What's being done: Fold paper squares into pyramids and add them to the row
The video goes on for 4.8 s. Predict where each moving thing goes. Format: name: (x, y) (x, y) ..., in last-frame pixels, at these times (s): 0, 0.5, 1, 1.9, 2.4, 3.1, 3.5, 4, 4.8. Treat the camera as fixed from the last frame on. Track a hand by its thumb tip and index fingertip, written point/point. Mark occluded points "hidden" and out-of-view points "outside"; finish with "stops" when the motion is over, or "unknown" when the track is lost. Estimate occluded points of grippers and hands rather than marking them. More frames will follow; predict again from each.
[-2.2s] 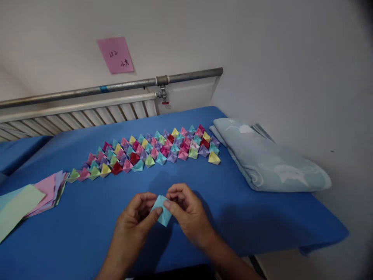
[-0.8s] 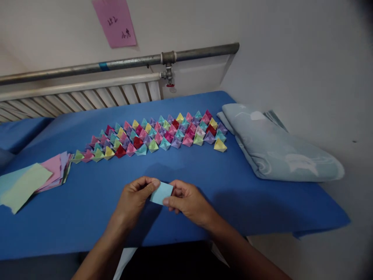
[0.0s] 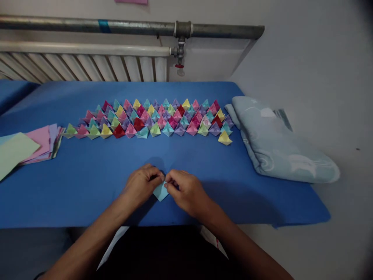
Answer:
left hand: (165, 176)/(164, 182) (159, 175)/(161, 177) (155, 185)/(163, 184) (153, 191)/(157, 186) (152, 188)/(156, 185) (152, 187)/(157, 185) (152, 188)/(157, 189) (156, 188)/(156, 192) (153, 187)/(160, 183)
right hand: (169, 183)/(166, 186) (165, 192)/(155, 188) (163, 196)/(158, 190) (165, 193)/(158, 189) (166, 189)/(160, 188) (166, 186)/(162, 188) (166, 188)/(160, 186) (167, 188)/(160, 187) (168, 184)/(164, 184)

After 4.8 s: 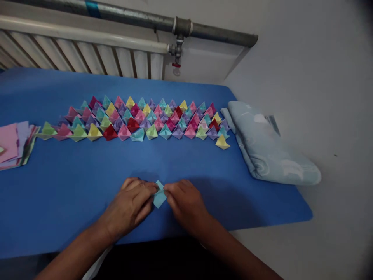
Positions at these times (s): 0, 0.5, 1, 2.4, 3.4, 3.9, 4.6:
light blue folded origami paper: (159, 195) (158, 194) (158, 194) (158, 198) (162, 187) (164, 196) (168, 197)
left hand: (152, 197)/(160, 192) (153, 190)/(154, 190) (153, 186)/(151, 190) (152, 191)/(161, 186) (155, 186)/(158, 189) (158, 203)/(164, 199) (159, 202)/(165, 200)
right hand: (168, 192)/(163, 193) (167, 189)/(165, 194) (167, 190)/(166, 195) (170, 188)/(168, 181) (172, 189)/(165, 190) (168, 201)/(162, 200) (182, 199)/(170, 195)

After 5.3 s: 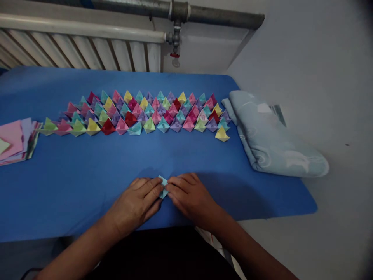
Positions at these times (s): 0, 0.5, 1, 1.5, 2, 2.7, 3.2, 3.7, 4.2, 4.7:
light blue folded origami paper: (164, 187) (164, 184) (161, 182) (161, 182) (161, 182) (161, 183) (163, 183) (161, 185) (154, 198) (157, 199)
left hand: (159, 197)/(164, 187) (158, 193)/(165, 185) (156, 190)/(158, 187) (156, 182)/(155, 185) (156, 183)/(154, 184) (141, 201)/(159, 191) (155, 180)/(160, 181) (158, 186)/(156, 182) (157, 200)/(148, 191) (160, 202)/(151, 192)
right hand: (171, 194)/(165, 189) (171, 186)/(167, 187) (168, 184)/(168, 186) (169, 180)/(169, 183) (169, 181)/(170, 185) (171, 182)/(173, 182) (173, 181)/(174, 181) (176, 179)/(178, 176) (160, 193)/(163, 191) (161, 197)/(162, 197)

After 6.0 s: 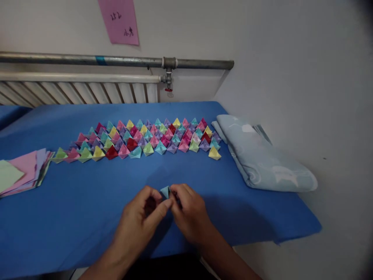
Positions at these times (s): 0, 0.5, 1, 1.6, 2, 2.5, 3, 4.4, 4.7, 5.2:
light blue folded origami paper: (165, 193) (161, 188) (157, 185) (159, 182) (161, 182) (161, 187) (156, 190) (154, 202) stops
left hand: (168, 199)/(159, 202) (165, 194)/(159, 193) (159, 188)/(156, 189) (158, 183)/(158, 179) (159, 186)/(158, 182) (160, 190)/(158, 188) (157, 190)/(147, 188) (157, 189)/(152, 201) (158, 194)/(155, 205) (153, 197)/(155, 195)
right hand: (174, 195)/(167, 196) (167, 192)/(161, 197) (162, 190)/(158, 190) (164, 187)/(159, 188) (169, 185)/(160, 182) (172, 188)/(163, 190) (154, 197)/(158, 198) (154, 204)/(157, 207) (158, 204)/(161, 209) (159, 199)/(155, 204)

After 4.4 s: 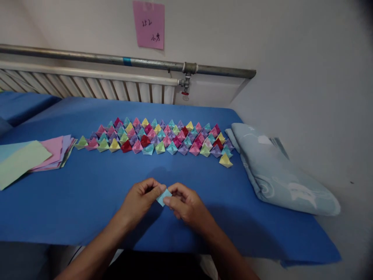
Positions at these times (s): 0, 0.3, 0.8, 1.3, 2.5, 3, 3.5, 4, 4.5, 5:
light blue folded origami paper: (164, 198) (165, 201) (161, 200) (162, 202) (161, 198) (162, 198) (161, 198) (161, 199) (163, 200) (165, 187)
left hand: (169, 185)/(162, 196) (170, 191)/(165, 200) (162, 193)/(163, 191) (160, 194)/(161, 197) (157, 197)/(159, 199) (158, 192)/(154, 198) (156, 193)/(152, 196) (154, 195)/(145, 194) (159, 192)/(166, 194) (164, 190)/(156, 186)
right hand: (164, 200)/(167, 203) (167, 200)/(170, 206) (167, 196)/(164, 200) (166, 198)/(165, 202) (167, 199)/(165, 200) (167, 195)/(167, 198) (165, 197)/(168, 198) (168, 196)/(169, 198) (173, 197)/(174, 193) (166, 196)/(169, 196)

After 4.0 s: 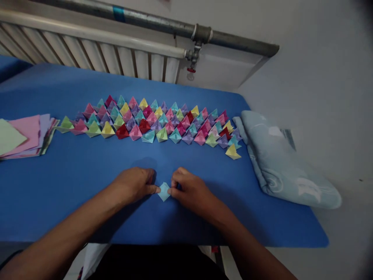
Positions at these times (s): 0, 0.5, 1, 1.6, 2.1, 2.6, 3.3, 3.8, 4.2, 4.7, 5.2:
light blue folded origami paper: (164, 191) (166, 192) (171, 181) (173, 186) (172, 194) stops
left hand: (156, 186)/(145, 186) (162, 184)/(170, 186) (170, 185)/(160, 179) (167, 185)/(171, 188) (166, 200)/(171, 197) (166, 192)/(166, 195) (165, 189)/(161, 195) (165, 190)/(163, 197) (164, 189)/(161, 196) (165, 189)/(157, 195) (164, 193)/(156, 193)
right hand: (172, 188)/(173, 191) (178, 189)/(179, 187) (172, 192)/(176, 191) (179, 189)/(175, 192) (179, 198)/(174, 199) (176, 192)/(176, 194) (179, 194)/(179, 194) (180, 191)/(178, 196) (176, 192)/(179, 194) (175, 190)/(181, 192) (179, 191)/(184, 194)

